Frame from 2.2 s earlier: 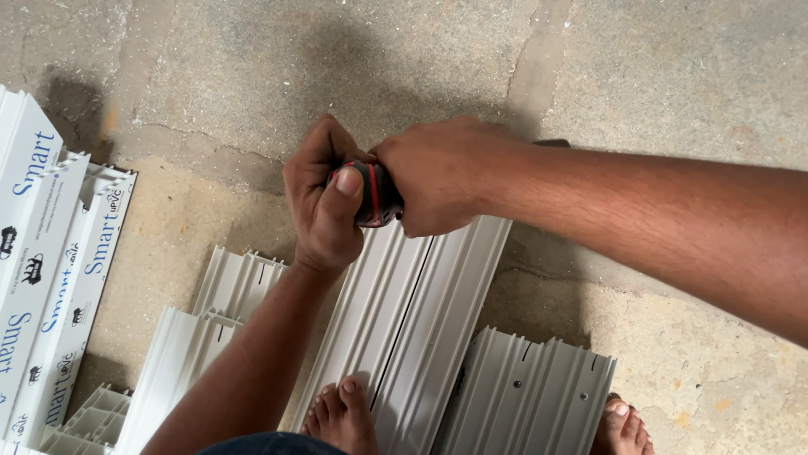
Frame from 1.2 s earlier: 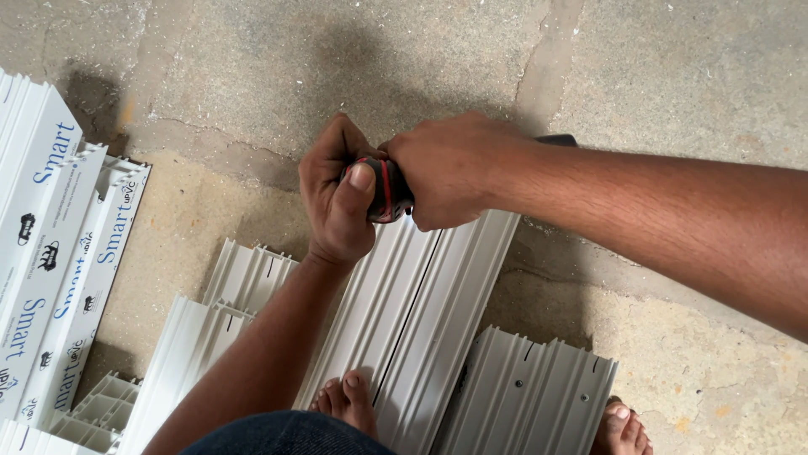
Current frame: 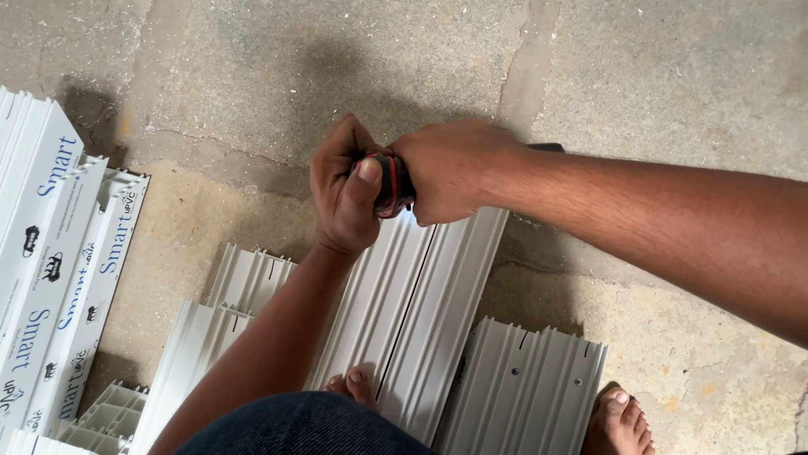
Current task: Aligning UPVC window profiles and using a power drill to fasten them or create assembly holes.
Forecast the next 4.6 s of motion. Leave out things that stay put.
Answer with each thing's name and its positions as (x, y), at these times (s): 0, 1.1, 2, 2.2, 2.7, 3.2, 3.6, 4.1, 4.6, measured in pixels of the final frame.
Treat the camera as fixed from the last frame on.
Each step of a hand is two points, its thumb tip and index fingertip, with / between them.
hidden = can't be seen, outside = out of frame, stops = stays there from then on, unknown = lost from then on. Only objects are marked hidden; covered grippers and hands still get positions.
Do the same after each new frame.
red and black cordless drill: (394, 185) (384, 186) (371, 187) (364, 193) (351, 196) (358, 215) (350, 244) (399, 188) (628, 175)
left hand: (373, 157)/(362, 168) (359, 167)/(365, 166) (348, 172)/(358, 161) (342, 182)/(351, 173) (323, 189)/(338, 183) (328, 211)/(332, 201) (315, 264)/(314, 244) (326, 234)/(333, 231) (396, 191)/(404, 179)
right hand: (437, 214)/(424, 202) (417, 216)/(410, 198) (403, 203)/(400, 185) (401, 210)/(389, 189) (397, 218)/(387, 208) (412, 227)/(393, 220) (391, 274)/(359, 241) (424, 254)/(405, 206) (592, 274)/(570, 194)

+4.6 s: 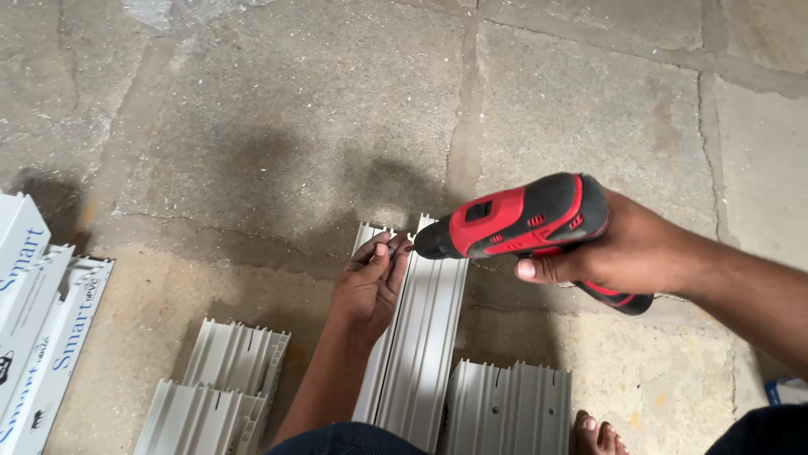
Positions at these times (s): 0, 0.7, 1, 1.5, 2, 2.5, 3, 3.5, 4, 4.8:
red and black cordless drill: (530, 221) (539, 217) (513, 246) (513, 276) (510, 283) (508, 277) (500, 268) (462, 239) (484, 203) (494, 209)
small silver screw: (407, 249) (410, 236) hidden hidden hidden hidden hidden (426, 214) (452, 180) (462, 180)
left hand: (382, 248)/(387, 239) (398, 234)/(403, 227) (412, 246)/(425, 247) (442, 269)/(451, 265) (444, 267)/(453, 269) (449, 264)/(456, 267) (449, 250)/(444, 248) (496, 229)/(489, 225) (524, 212)/(511, 201) (539, 242)/(518, 204)
right hand: (519, 281)/(501, 236) (526, 276)/(506, 226) (505, 297)/(476, 225) (501, 310)/(499, 257) (498, 316)/(492, 257) (495, 311)/(488, 248) (499, 303)/(495, 261) (540, 305)/(543, 275) (514, 313)/(529, 271) (531, 286)/(558, 247)

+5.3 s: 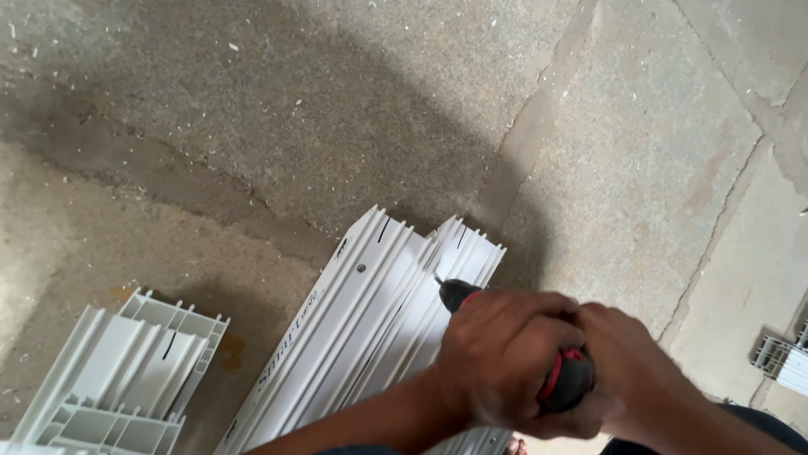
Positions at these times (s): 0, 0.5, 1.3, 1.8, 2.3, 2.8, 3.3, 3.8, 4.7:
red and black cordless drill: (486, 313) (554, 390) (532, 379) (463, 288) (246, 300) (338, 415) (388, 396) (434, 436) (434, 436)
small silver screw: (436, 276) hidden hidden hidden hidden (21, 447) hidden hidden hidden
left hand: (617, 412)/(560, 341) (603, 436)/(555, 354) (444, 411)/(439, 352) (417, 418)/(438, 371) outside/(226, 406) outside (21, 416)/(69, 362) (560, 429)/(546, 412) (566, 385)/(550, 396)
right hand: (543, 390)/(556, 360) (555, 405)/(551, 360) (564, 418)/(534, 373) (519, 321)/(523, 314) (283, 348)/(314, 305) (377, 373)/(297, 342) (407, 414)/(411, 355) outside outside

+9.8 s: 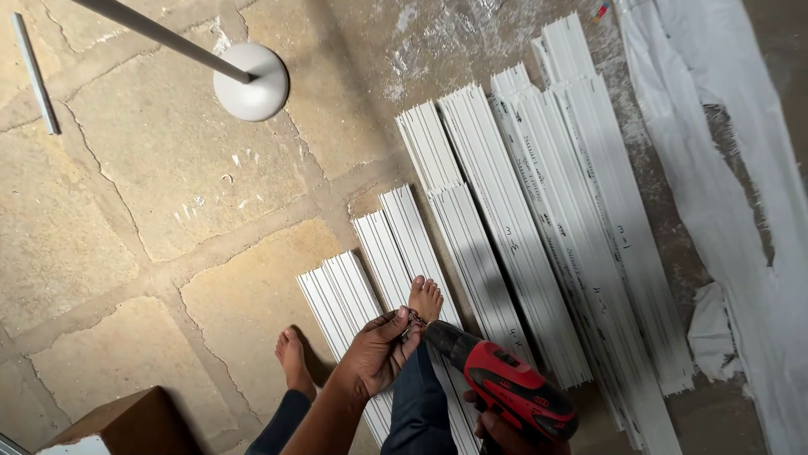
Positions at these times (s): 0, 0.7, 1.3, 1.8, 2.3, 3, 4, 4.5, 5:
red and black cordless drill: (511, 383) (452, 254) (444, 250) (402, 220) (400, 220) (402, 212) (405, 201) (429, 252) (440, 289)
handful of small screws: (412, 324) (393, 229) (393, 232) hidden hidden hidden hidden hidden (377, 249)
small silver screw: hidden (396, 219) (397, 220) hidden hidden hidden hidden (398, 194) (398, 194)
left hand: (403, 309)/(414, 315) (388, 215)/(398, 223) (391, 214)/(400, 222) (392, 207)/(400, 207) (395, 208)/(402, 209) (392, 192)/(390, 203) (390, 177)/(387, 192) (357, 245)/(368, 247) (372, 231)/(384, 236)
right hand: (489, 414)/(497, 368) (436, 273)/(437, 265) (434, 266)/(437, 257) (400, 236)/(404, 215) (398, 234)/(403, 217) (393, 218)/(403, 215) (397, 214)/(410, 214) (422, 273)/(424, 267) (424, 312)/(429, 302)

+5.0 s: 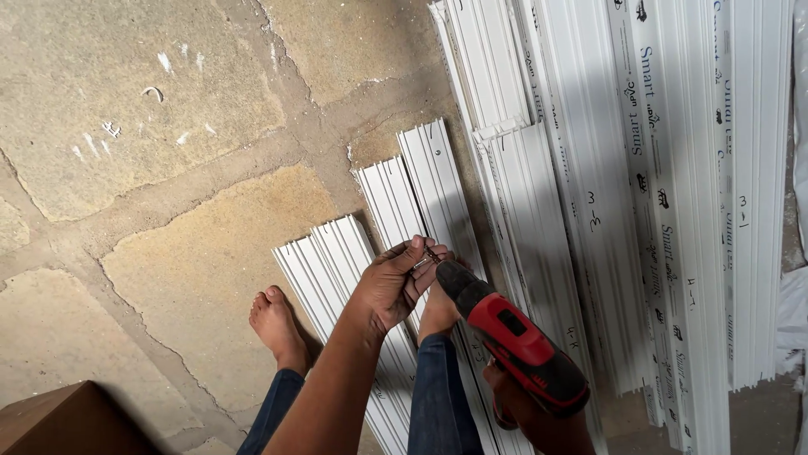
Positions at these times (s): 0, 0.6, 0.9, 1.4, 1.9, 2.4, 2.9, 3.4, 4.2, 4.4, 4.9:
red and black cordless drill: (515, 341) (465, 292) (416, 235) (411, 233) (412, 245) (405, 230) (401, 227) (401, 227) (398, 213) stops
small silver screw: (432, 257) (417, 230) hidden hidden hidden (399, 192) (391, 188) (393, 186) hidden hidden hidden
left hand: (417, 236)/(431, 241) (406, 220)/(417, 229) (393, 195)/(400, 201) (393, 196)/(398, 198) (398, 215)/(389, 225) (419, 235)/(384, 243) (416, 234)/(387, 240) (415, 232)/(387, 238) (403, 207)/(382, 220) (401, 207)/(382, 224) (392, 194)/(379, 211)
right hand: (490, 374)/(496, 357) (456, 320)/(456, 305) (417, 259)/(423, 225) (410, 254)/(418, 222) (411, 257)/(417, 226) (407, 261)/(419, 231) (405, 251)/(418, 221) (407, 253)/(420, 220) (400, 242)/(413, 228) (401, 237)/(413, 226) (407, 227)/(411, 220)

